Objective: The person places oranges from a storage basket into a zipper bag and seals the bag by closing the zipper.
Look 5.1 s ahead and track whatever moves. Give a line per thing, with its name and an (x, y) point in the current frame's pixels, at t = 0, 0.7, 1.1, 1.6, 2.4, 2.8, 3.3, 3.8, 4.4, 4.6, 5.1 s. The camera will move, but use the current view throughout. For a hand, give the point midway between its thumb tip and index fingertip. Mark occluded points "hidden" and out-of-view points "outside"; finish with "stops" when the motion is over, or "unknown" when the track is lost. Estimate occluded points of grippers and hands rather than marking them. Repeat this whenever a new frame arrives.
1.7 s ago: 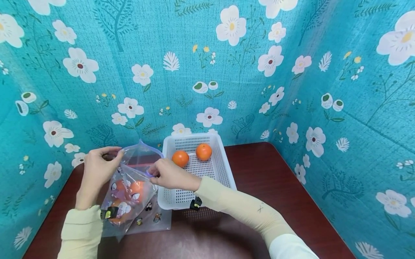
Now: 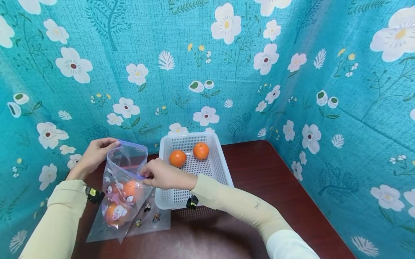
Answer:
purple-zipper clear bag of oranges: (123, 187) (121, 176) (119, 178) (119, 176) (117, 178) (115, 177) (118, 176) (117, 181) stops
left hand: (122, 143) (87, 139) (75, 146) (64, 151) (64, 158) (58, 155) (100, 143) (146, 150) (147, 153) stops
right hand: (146, 183) (141, 168) (149, 158) (149, 147) (156, 142) (157, 143) (154, 146) (152, 149) (150, 153) stops

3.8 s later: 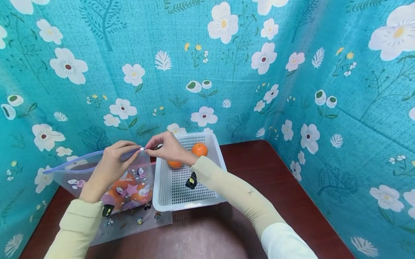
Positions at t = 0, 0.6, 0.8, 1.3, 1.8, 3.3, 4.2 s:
left hand: (142, 151) (144, 154) (144, 154) (141, 155) (140, 156) (111, 156) (77, 160)

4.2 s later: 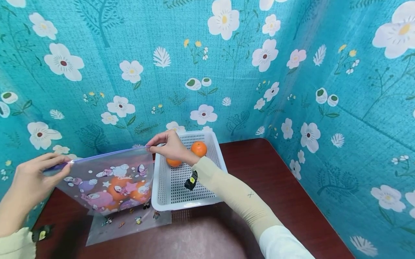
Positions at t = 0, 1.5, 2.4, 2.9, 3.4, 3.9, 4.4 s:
purple-zipper clear bag of oranges: (109, 181) (106, 181) (95, 168) (113, 147) (147, 139) (177, 134) (203, 128)
left hand: (74, 160) (44, 171) (17, 140) (34, 122) (83, 118) (124, 111) (158, 107)
right hand: (150, 148) (152, 147) (148, 119) (171, 103) (199, 98) (225, 95) (253, 89)

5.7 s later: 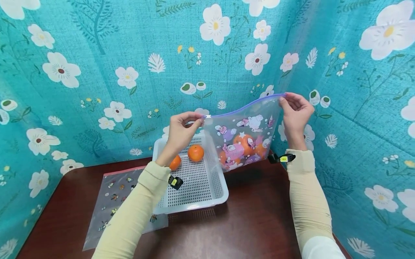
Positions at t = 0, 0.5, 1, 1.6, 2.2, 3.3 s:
purple-zipper clear bag of oranges: (243, 135) (248, 135) (255, 139) (257, 148) (257, 159) (249, 157)
left hand: (207, 118) (215, 118) (225, 122) (228, 131) (227, 138) (192, 138)
right hand: (287, 95) (295, 96) (302, 100) (301, 112) (299, 125) (287, 122)

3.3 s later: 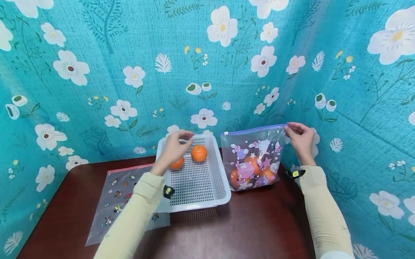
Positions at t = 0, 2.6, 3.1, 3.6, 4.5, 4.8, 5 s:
purple-zipper clear bag of oranges: (253, 158) (246, 160) (246, 160) (245, 160) (241, 160) stops
red-zipper clear Mickey bag: (122, 199) (122, 199) (128, 200) (130, 201) (120, 182) (111, 180) (107, 183)
right hand: (292, 125) (261, 140) (260, 144) (260, 146) (228, 133) (205, 137) (187, 149)

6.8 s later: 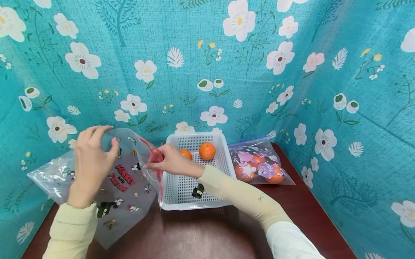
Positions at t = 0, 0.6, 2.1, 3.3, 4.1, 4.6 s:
red-zipper clear Mickey bag: (113, 183) (140, 168) (146, 179) (145, 177) (146, 177) (153, 181)
left hand: (115, 132) (142, 148) (151, 160) (138, 161) (130, 165) (148, 162)
right hand: (152, 168) (152, 166) (152, 163) (154, 161) (165, 159) (154, 165)

